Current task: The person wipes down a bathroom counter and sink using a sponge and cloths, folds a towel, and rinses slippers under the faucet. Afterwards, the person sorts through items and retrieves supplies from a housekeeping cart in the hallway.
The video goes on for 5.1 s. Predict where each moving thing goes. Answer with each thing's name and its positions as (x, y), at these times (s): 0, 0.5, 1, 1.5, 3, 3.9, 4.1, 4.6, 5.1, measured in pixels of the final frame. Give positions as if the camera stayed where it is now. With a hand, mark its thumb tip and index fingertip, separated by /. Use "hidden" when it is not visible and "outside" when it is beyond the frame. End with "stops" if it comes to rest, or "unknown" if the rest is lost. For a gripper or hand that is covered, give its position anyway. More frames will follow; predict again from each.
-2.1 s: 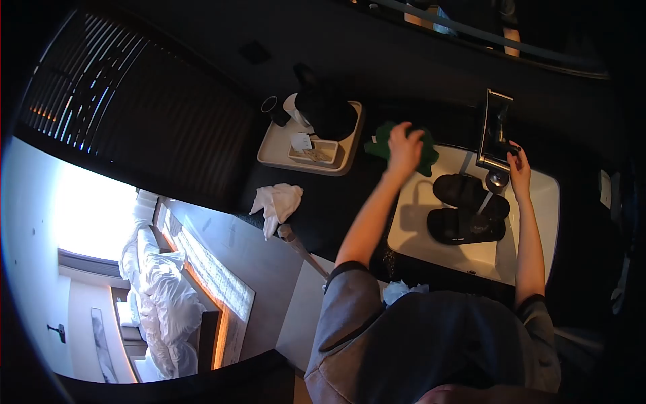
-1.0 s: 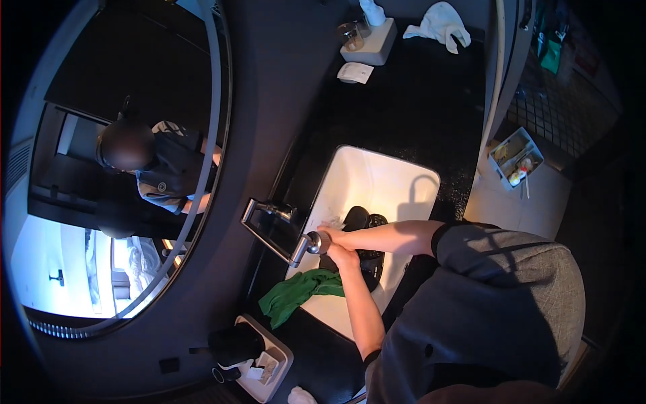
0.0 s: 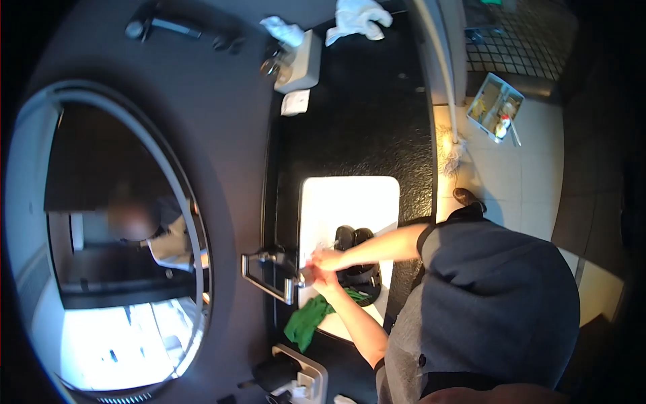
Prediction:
chrome faucet handle: (274, 257) (274, 257) (274, 257) (272, 262) (420, 398) hidden hidden hidden hidden
left hand: (309, 266)/(308, 258) (336, 280)/(333, 273) (326, 283)/(325, 274) (342, 303)/(333, 298) (495, 338)/(501, 325) outside (502, 371)/(493, 369) (532, 209)/(523, 201) (515, 128)/(513, 122)
right hand: (315, 264)/(314, 260) (341, 187)/(328, 171) (305, 260)/(302, 255) (268, 252)/(273, 248) (498, 330)/(483, 337) (553, 368)/(534, 378) (549, 292)/(534, 290) (596, 150)/(584, 133) unknown

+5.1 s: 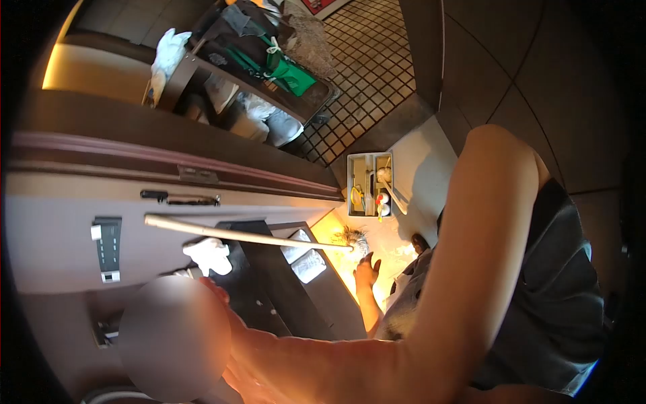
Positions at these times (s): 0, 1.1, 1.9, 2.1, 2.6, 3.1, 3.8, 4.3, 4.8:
crumpled gray cloth: hidden hidden (259, 57) (259, 57) (259, 57) (259, 57) (243, 68) (255, 65) (237, 55)
left hand: (368, 266)/(365, 257) (314, 62)/(299, 61) (227, 6)/(223, 10) (226, 5)/(224, 12) (223, 7)/(224, 13) (222, 8)/(225, 13) (220, 9)/(227, 13) (220, 8)/(225, 12) (225, 8)/(226, 14)
right hand: (302, 328)/(277, 313) (310, 2)/outside outside outside (237, 19)/(239, 19) (224, 39)/(220, 46) (246, 61)/(244, 65) (266, 54)/(266, 60) (234, 52)/(236, 55)

